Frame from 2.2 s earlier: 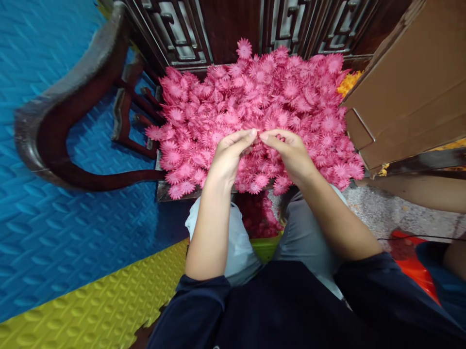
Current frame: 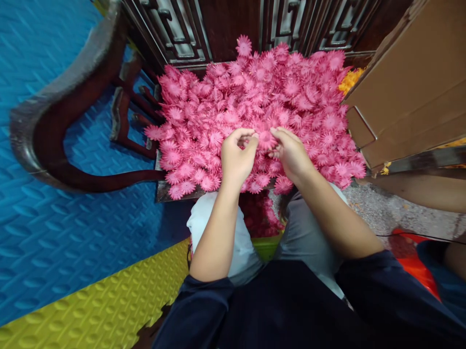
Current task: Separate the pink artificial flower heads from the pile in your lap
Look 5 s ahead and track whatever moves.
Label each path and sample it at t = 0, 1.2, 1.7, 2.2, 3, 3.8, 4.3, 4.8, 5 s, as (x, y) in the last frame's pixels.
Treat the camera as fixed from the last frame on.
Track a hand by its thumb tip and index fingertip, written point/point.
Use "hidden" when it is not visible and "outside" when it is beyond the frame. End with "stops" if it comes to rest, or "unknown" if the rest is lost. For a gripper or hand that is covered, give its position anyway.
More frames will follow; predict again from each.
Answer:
stack of pink flower heads: (265, 139) (263, 137) (263, 138) (289, 119) (265, 133) stops
pink flower head: hidden hidden (254, 138) (218, 128) hidden hidden hidden hidden hidden
left hand: (256, 136)/(258, 136) (267, 134)/(261, 138) (251, 134)/(250, 138) (208, 125)/(215, 134) (267, 133)/(262, 133) (265, 131)/(265, 134) (263, 130)/(264, 134) (260, 130)/(265, 135) (257, 132)/(261, 138)
right hand: (267, 126)/(266, 135) (263, 135)/(267, 139) (267, 131)/(275, 135) (292, 121)/(290, 127) (269, 132)/(271, 134) stops

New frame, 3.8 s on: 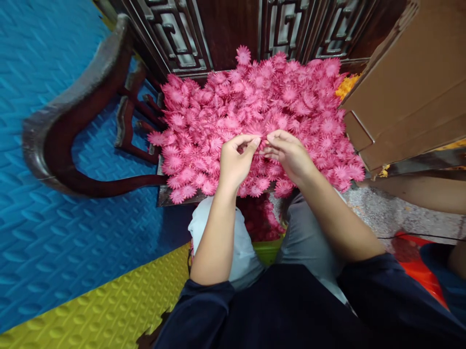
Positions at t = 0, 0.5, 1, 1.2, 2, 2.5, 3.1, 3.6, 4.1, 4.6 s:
stack of pink flower heads: (263, 139) (263, 139) (263, 138) (262, 140) (259, 141) (252, 141) (284, 121) (263, 139) stops
pink flower head: hidden hidden hidden hidden hidden (237, 136) (175, 128) hidden hidden hidden
left hand: (263, 137)/(263, 140) (262, 136)/(262, 139) (259, 136)/(264, 141) (255, 138)/(260, 144) (254, 138)/(258, 144) (223, 136)/(226, 140) (166, 136)/(181, 140) (263, 139)/(259, 140) (262, 140)/(263, 140) (258, 137)/(261, 141)
right hand: (265, 137)/(271, 141) (266, 137)/(271, 140) (268, 137)/(273, 139) (266, 139)/(270, 140) (257, 140)/(262, 143) (260, 144)/(265, 148) (285, 130)/(286, 129) (261, 141)/(260, 146) (265, 136)/(262, 143) (265, 137)/(263, 145)

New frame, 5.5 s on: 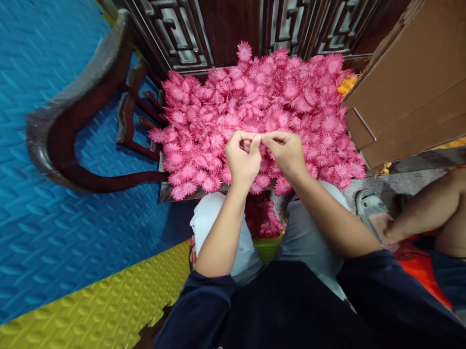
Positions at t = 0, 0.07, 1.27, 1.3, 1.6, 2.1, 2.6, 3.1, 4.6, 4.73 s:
stack of pink flower heads: (261, 135) (259, 134) (256, 135) (256, 135) (253, 135) (295, 130) (267, 123) (262, 132) (267, 133) (267, 132)
pink flower head: hidden hidden hidden hidden (237, 132) (221, 134) hidden hidden hidden hidden
left hand: (259, 136)/(259, 141) (258, 133)/(258, 138) (255, 132)/(256, 140) (255, 132)/(255, 140) (226, 124)/(231, 137) (198, 134)/(213, 139) (250, 122)/(232, 112) (262, 135)/(261, 132) (269, 130)/(267, 138) (268, 131)/(267, 136)
right hand: (261, 136)/(259, 143) (260, 134)/(259, 142) (258, 131)/(261, 143) (258, 132)/(261, 144) (258, 131)/(262, 146) (291, 123)/(288, 136) (274, 129)/(274, 134) (265, 135)/(263, 137) (268, 135)/(266, 137) (268, 134)/(267, 135)

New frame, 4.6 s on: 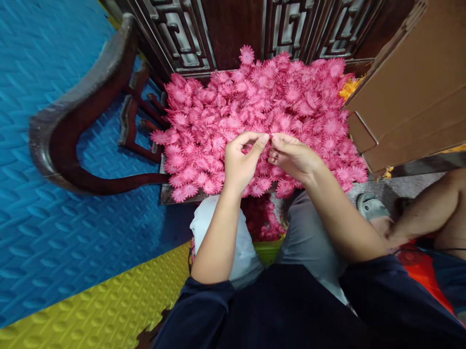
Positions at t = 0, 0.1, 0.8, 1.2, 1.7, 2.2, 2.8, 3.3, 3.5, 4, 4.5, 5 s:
stack of pink flower heads: (269, 137) (269, 136) (266, 135) (265, 136) (266, 136) (263, 136) (264, 138) (294, 125) (292, 114) (267, 136) stops
pink flower head: hidden hidden hidden hidden hidden hidden (255, 138) (212, 125) (194, 120) hidden hidden hidden
left hand: (272, 134)/(269, 141) (271, 135)/(270, 139) (269, 133)/(268, 140) (266, 133)/(265, 143) (264, 134)/(266, 143) (262, 134)/(261, 143) (251, 126)/(250, 145) unknown
right hand: (271, 139)/(268, 141) (271, 138)/(269, 139) (267, 135)/(267, 138) (265, 135)/(266, 140) (267, 136)/(268, 140) (262, 138)/(267, 137) (269, 129)/(270, 140) (298, 128)/(296, 130) (303, 113)/(301, 121) (268, 132)/(269, 139) (265, 138)/(265, 142) (268, 133)/(266, 138)

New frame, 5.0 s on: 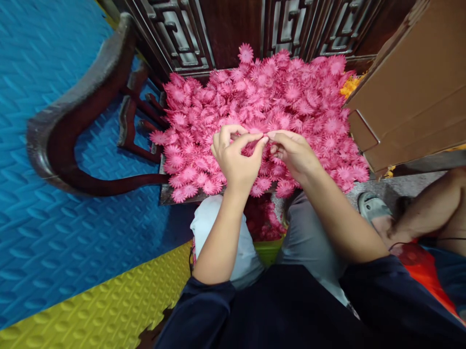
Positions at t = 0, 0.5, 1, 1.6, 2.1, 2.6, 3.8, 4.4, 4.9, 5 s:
stack of pink flower heads: (265, 135) (264, 136) (265, 139) (268, 136) (263, 134) (267, 134) (282, 133) (275, 131) (268, 141) (268, 141)
left hand: (266, 137)/(263, 138) (264, 137)/(260, 143) (265, 139)/(263, 144) (267, 133)/(267, 141) (260, 129)/(262, 137) (263, 134)/(262, 137) (264, 138)/(262, 144) unknown
right hand: (267, 133)/(265, 138) (265, 135)/(263, 141) (266, 137)/(267, 141) (268, 135)/(269, 141) (266, 134)/(267, 137) (271, 130)/(274, 132) (282, 134)/(285, 133) (285, 129)/(289, 130) (273, 136)/(276, 136) (272, 137)/(275, 137)

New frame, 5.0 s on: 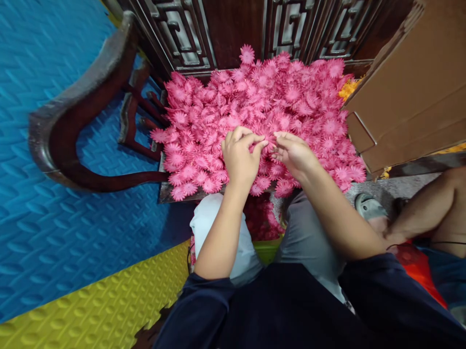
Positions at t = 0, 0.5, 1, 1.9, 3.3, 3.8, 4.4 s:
stack of pink flower heads: (269, 141) (274, 136) (268, 140) (266, 138) (281, 140) (274, 137) (271, 143)
left hand: (265, 141)/(265, 142) (270, 136)/(267, 142) (258, 137)/(254, 144) (260, 144)/(262, 139) (280, 142)/(272, 153) (233, 124)/(225, 115) (268, 142)/(265, 147)

